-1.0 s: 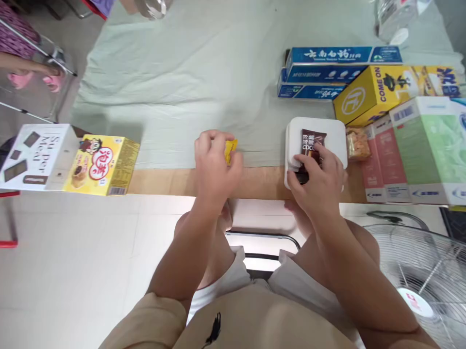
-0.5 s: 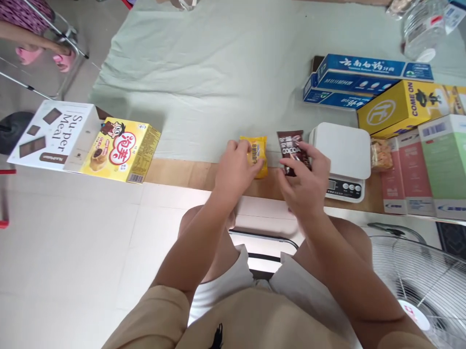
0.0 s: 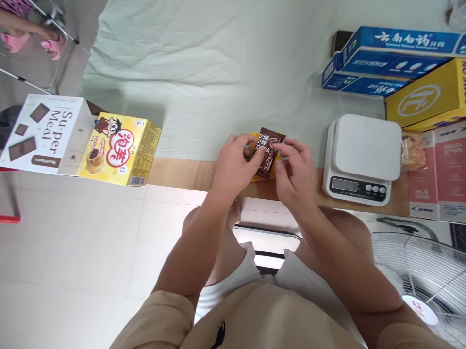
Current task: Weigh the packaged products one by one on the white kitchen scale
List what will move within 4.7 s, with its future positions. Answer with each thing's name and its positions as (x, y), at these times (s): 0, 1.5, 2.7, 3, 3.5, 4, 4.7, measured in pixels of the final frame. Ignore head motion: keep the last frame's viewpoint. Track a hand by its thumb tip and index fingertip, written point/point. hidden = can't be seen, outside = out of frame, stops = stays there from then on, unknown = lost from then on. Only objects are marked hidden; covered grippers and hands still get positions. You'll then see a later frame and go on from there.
yellow snack packet: (254, 139) (287, 137) (281, 152) stops
clear-wrapped pastry: (413, 151) (413, 151) (413, 151) (413, 151) (421, 157) (412, 184) (405, 199)
right hand: (277, 162)/(270, 148) (273, 175)/(270, 146) (435, 185)/(430, 159) (422, 164)/(408, 138) (381, 177)/(397, 157) (372, 205)/(398, 181) (374, 213)/(382, 204)

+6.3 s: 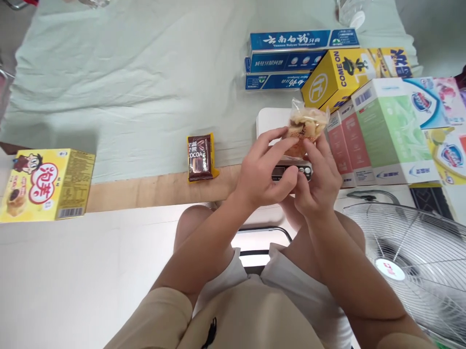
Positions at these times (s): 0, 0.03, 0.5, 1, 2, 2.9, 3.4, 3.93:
clear-wrapped pastry: (307, 126) (306, 126) (236, 155) (227, 153) stops
green toothpaste box: (399, 131) (399, 131) (399, 131) (399, 131) (398, 128) (296, 129) (298, 131) (285, 121)
left hand: (293, 165)/(296, 141) (291, 165)/(294, 141) (176, 172)/(174, 142) unknown
right hand: (295, 172)/(297, 138) (293, 172)/(294, 138) (243, 177)/(238, 152) (224, 177)/(228, 150) (451, 202)/(460, 200) (290, 179)/(298, 145) (302, 170)/(318, 136) (275, 189)/(288, 153)

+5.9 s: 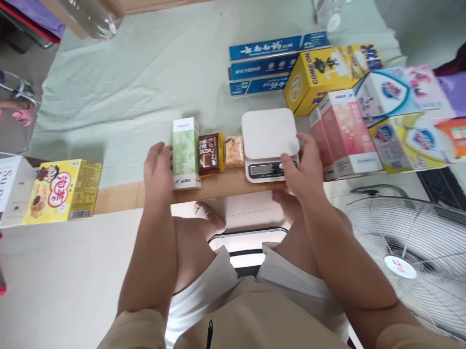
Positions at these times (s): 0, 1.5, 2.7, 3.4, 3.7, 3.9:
green toothpaste box: (186, 153) (185, 154) (185, 154) (181, 145) stops
yellow Safeguard soap box: (415, 142) (285, 130) (271, 119) (227, 120) (229, 122) (221, 124)
right hand: (284, 156)/(294, 135) (288, 176)/(284, 154) (265, 144)/(267, 139) (217, 116)/(214, 113) (221, 120)/(215, 118) (216, 116)/(209, 110)

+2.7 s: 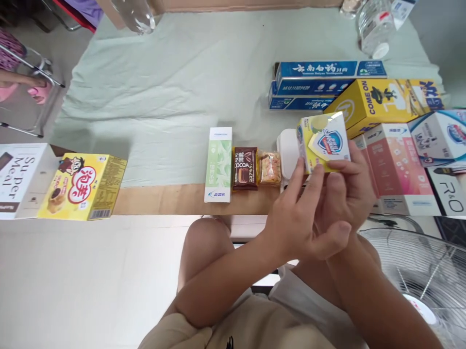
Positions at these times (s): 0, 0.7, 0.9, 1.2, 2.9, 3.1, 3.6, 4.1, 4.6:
green toothpaste box: (219, 164) (219, 153) (222, 150) (220, 150) (220, 158) stops
yellow Safeguard soap box: (325, 142) (260, 132) (261, 133) (254, 135) (245, 134) stops
blue and white Safeguard soap box: (444, 136) (444, 136) (444, 136) (444, 136) (371, 128) (328, 147) (329, 148) (313, 148) (264, 136)
left hand: (347, 227)/(323, 166) (221, 167)/(223, 157) (229, 171)/(228, 159) (229, 167)/(228, 159) (395, 172)/(394, 172) (339, 176)/(341, 182) (338, 200)/(326, 172) (328, 193)/(319, 160) (190, 153)/(234, 157)
right hand: (328, 171)/(327, 164) (259, 128)/(254, 124) (261, 132)/(252, 128) (260, 128)/(251, 120) (373, 169)/(359, 139) (322, 176)/(316, 158) (334, 170)/(338, 152) (308, 167)/(316, 153) (272, 156)/(270, 134)

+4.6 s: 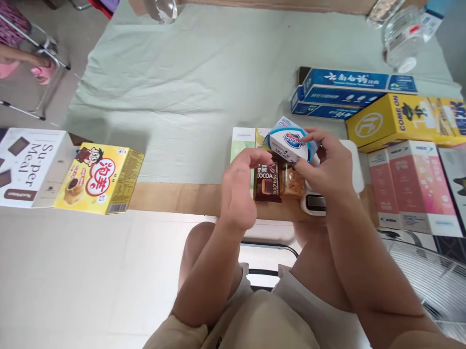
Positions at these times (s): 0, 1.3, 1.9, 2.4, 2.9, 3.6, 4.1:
blue and white Safeguard soap box: (291, 141) (278, 132) stops
pink toothpaste box: (426, 187) (426, 187) (426, 187) (433, 178) outside (225, 142) (240, 163)
left hand: (242, 158)/(272, 162) (256, 152)/(260, 142) (430, 280)/(444, 238) (462, 230)/(403, 196) outside/(419, 191) (222, 181)/(222, 161) unknown
right hand: (296, 161)/(298, 140) (293, 153)/(293, 125) (448, 205)/outside outside outside (270, 195)/(267, 170) (251, 196)/(247, 167)

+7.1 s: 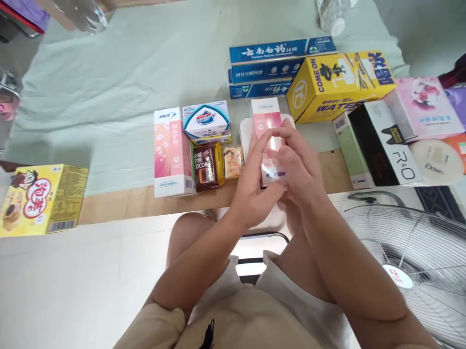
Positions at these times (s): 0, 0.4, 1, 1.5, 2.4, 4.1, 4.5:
pink toothpaste box: (269, 141) (263, 143) (30, 165) (154, 170) (149, 163) stops
silver and black R&O toothpaste box: (388, 143) (388, 143) hidden hidden hidden (295, 123) (273, 134)
left hand: (281, 180)/(276, 131) (268, 165)/(259, 137) (76, 222)/outside (140, 179)/(133, 156) (125, 180)/(125, 157) unknown

